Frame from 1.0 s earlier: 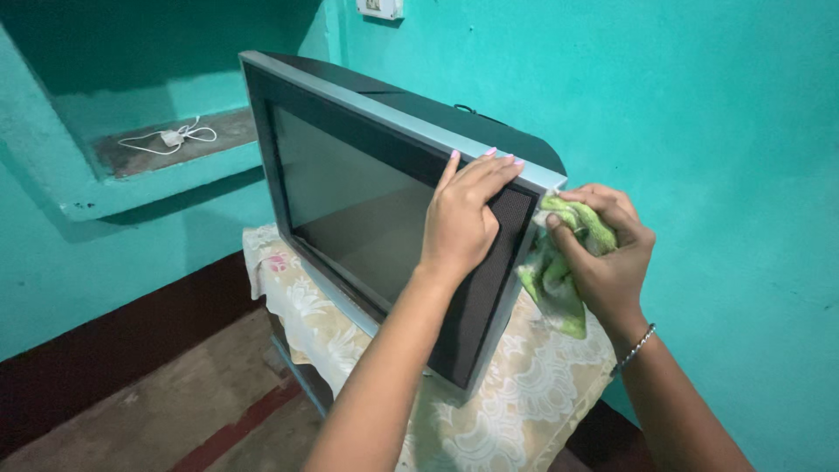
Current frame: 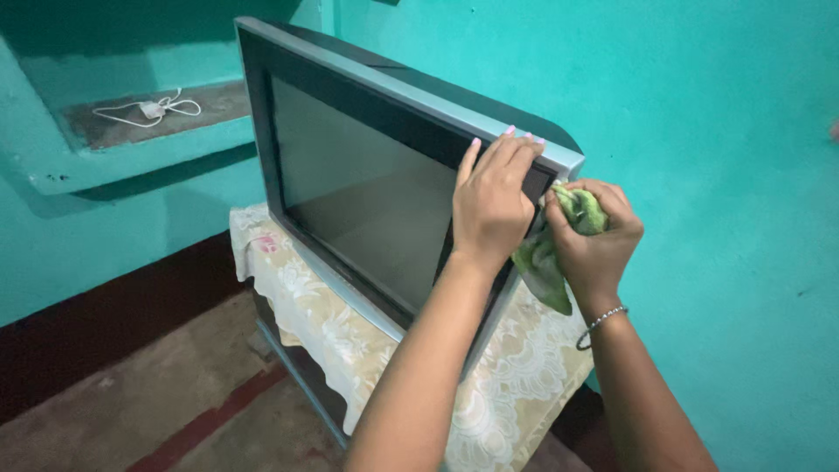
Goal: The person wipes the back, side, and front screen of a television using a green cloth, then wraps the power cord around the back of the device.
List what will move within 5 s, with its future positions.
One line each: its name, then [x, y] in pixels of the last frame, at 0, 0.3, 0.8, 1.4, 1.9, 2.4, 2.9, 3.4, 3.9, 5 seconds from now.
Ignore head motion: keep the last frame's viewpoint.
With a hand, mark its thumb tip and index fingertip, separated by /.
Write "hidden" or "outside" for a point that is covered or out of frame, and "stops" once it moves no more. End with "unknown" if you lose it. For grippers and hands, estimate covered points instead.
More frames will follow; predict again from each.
green cloth: [556, 243] [557, 245] [555, 249] [549, 263] [538, 272] [535, 277] [532, 282] [520, 295] [517, 300] [509, 315]
left hand: [516, 179]/[538, 142] [522, 185]/[541, 146] [527, 185]/[541, 137] [542, 191]/[542, 136] [540, 192]/[539, 136] [520, 221]/[513, 172] [509, 244]/[502, 197] [507, 243]/[499, 196] [503, 248]/[495, 206] [496, 274]/[488, 235]
right hand: [551, 195]/[567, 189] [552, 198]/[567, 191] [548, 206]/[567, 200] [549, 222]/[564, 215] [536, 233]/[554, 227] [536, 242]/[552, 234] [534, 248]/[547, 241] [523, 263]/[536, 255] [520, 269]/[533, 261] [513, 287]/[525, 279]

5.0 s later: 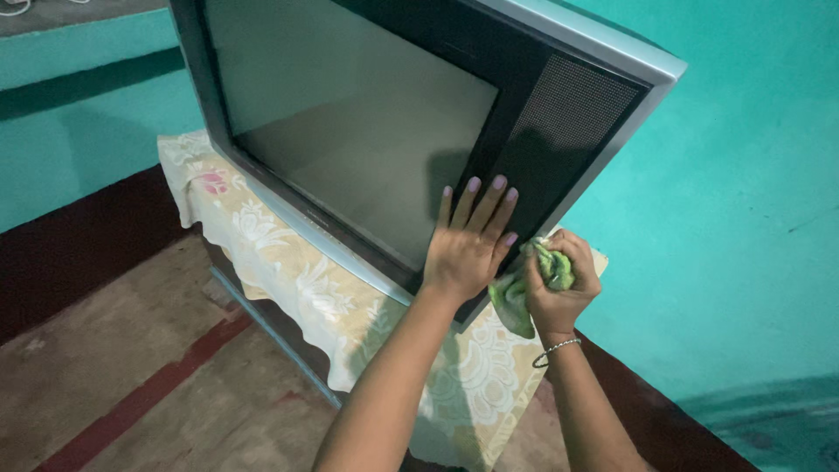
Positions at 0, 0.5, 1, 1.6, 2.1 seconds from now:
green cloth: [527, 283] [520, 291] [512, 296] [507, 301] [497, 310]
left hand: [513, 237]/[511, 191] [508, 247]/[508, 207] [506, 251]/[502, 211] [497, 263]/[493, 223] [479, 284]/[473, 247]
right hand: [532, 251]/[549, 244] [523, 261]/[541, 254] [517, 266]/[533, 260] [512, 271]/[529, 267] [503, 283]/[518, 277]

